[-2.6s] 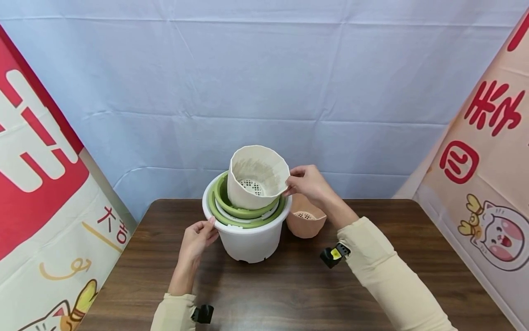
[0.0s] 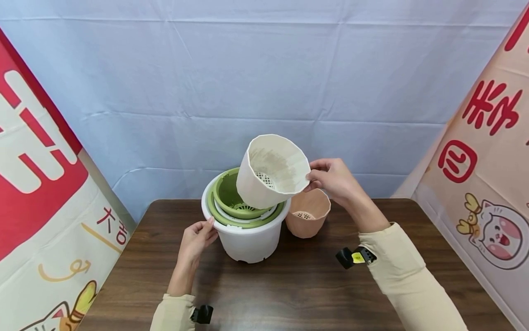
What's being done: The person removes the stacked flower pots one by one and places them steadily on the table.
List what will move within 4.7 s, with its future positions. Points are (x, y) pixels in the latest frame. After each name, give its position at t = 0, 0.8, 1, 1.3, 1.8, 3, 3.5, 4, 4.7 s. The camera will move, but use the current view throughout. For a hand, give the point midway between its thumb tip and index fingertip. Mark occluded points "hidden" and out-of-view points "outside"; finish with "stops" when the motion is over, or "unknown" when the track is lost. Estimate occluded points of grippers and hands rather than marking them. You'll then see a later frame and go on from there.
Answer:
cream faceted flower pot: (272, 171) (281, 176) (285, 179) (290, 181) (298, 186) (316, 197) (323, 202) (324, 218) (321, 240)
right hand: (310, 173) (320, 175) (323, 178) (329, 180) (336, 183) (356, 194) (364, 200) (362, 210) (355, 232)

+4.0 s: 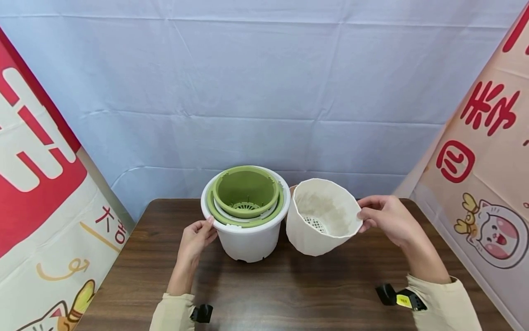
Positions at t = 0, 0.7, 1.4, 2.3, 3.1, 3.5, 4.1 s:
cream faceted flower pot: (323, 217) (320, 239) (315, 252) stops
right hand: (361, 210) (354, 231) (346, 245) (342, 247) (341, 246) (341, 244) (341, 237)

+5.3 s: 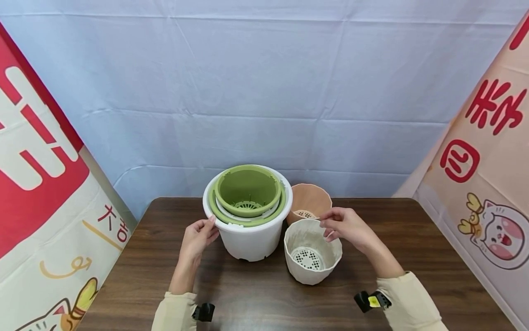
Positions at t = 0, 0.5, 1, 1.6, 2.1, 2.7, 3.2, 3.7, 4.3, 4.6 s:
right hand: (327, 222) (317, 217) (311, 212) (307, 204) (301, 198) (296, 194) (291, 192) (287, 193) (284, 196) (281, 196)

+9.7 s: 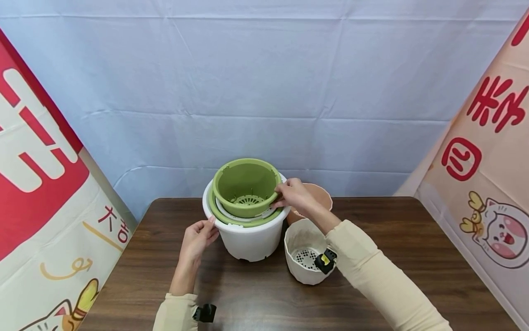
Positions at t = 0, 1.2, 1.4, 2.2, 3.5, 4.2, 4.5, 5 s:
small green flower pot: (247, 187) (248, 183) (248, 181) (250, 177) (255, 170) (266, 169) (275, 168) (290, 165)
right hand: (280, 192) (283, 185) (284, 183) (288, 180) (298, 171) (310, 168) (319, 166) (333, 165)

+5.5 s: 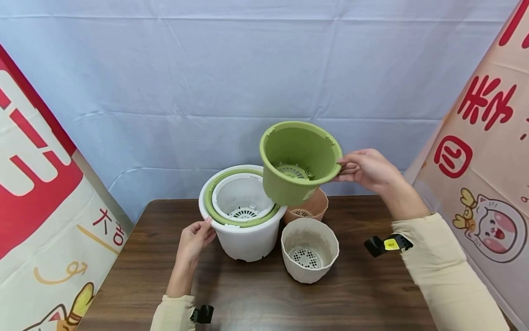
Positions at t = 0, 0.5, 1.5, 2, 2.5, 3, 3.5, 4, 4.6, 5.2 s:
small green flower pot: (300, 163) (314, 162) (339, 163) (353, 169) (362, 173) (368, 179) (366, 188) (361, 197) (357, 202) (356, 203)
right hand: (341, 162) (356, 162) (383, 165) (396, 171) (405, 176) (409, 183) (402, 193) (394, 201) (388, 209) (382, 207)

